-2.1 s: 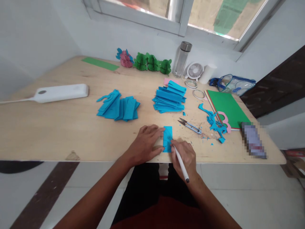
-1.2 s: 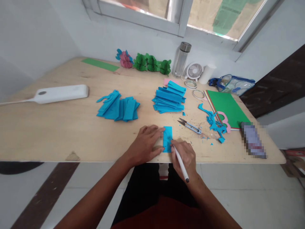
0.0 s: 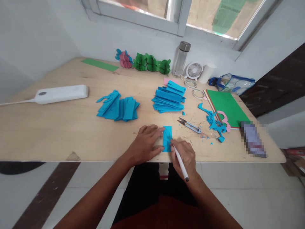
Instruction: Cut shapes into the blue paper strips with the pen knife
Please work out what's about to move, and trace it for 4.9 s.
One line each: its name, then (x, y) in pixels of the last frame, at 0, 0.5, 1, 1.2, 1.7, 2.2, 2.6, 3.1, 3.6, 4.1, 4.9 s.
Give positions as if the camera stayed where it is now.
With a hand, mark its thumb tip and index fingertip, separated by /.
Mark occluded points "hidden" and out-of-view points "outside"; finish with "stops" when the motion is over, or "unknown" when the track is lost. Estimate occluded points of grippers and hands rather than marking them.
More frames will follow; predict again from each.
white pen knife: (180, 162) (180, 162) (181, 163) (181, 162) (181, 162) (181, 161) (183, 138) (180, 134) stops
left hand: (161, 148)/(166, 133) (161, 147)/(165, 133) (162, 147)/(165, 138) stops
right hand: (173, 148)/(169, 142) (173, 148)/(169, 142) (173, 148)/(169, 143) (173, 148)/(169, 143) (173, 147)/(169, 143) (174, 147)/(169, 142) (171, 134)/(167, 133) (167, 132)/(166, 133) stops

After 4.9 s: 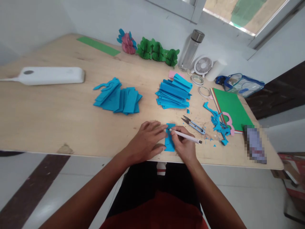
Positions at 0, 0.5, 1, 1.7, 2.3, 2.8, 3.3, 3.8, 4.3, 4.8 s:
white pen knife: (185, 135) (183, 136) (183, 138) (184, 140) (184, 142) stops

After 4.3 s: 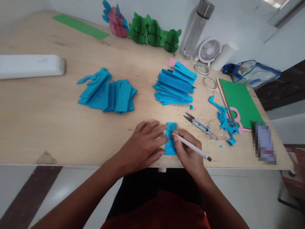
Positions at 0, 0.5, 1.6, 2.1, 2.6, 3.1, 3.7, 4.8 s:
white pen knife: (191, 146) (191, 147) (190, 136) (191, 136) (190, 136) (191, 137) (193, 138) (194, 138)

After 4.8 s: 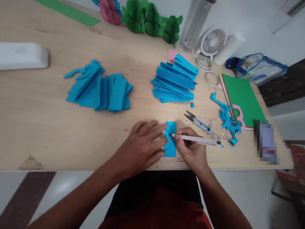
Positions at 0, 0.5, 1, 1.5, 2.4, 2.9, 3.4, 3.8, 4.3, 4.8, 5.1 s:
white pen knife: (195, 139) (199, 142) (197, 158) (192, 164) (191, 154) (190, 155) (190, 157) (193, 159) (194, 160) (195, 161) (196, 162)
right hand: (176, 136)/(175, 138) (179, 137)/(178, 137) (180, 147)/(175, 140) (179, 152)/(172, 145) (173, 149)/(173, 149) (174, 149)/(173, 150) (176, 150)/(174, 151) (177, 151)/(177, 152) (179, 152)/(178, 153) (179, 154)/(178, 155) (179, 155)/(178, 156)

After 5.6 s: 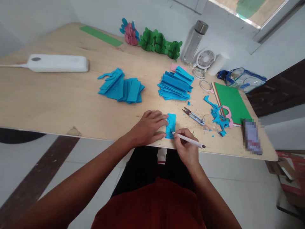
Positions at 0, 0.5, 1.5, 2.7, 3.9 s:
white pen knife: (188, 139) (188, 140) (185, 141) (189, 136) (183, 134)
right hand: (176, 135)/(175, 136) (175, 135)/(175, 137) (173, 136)/(172, 137) (175, 131)/(175, 134) (171, 129)/(171, 131)

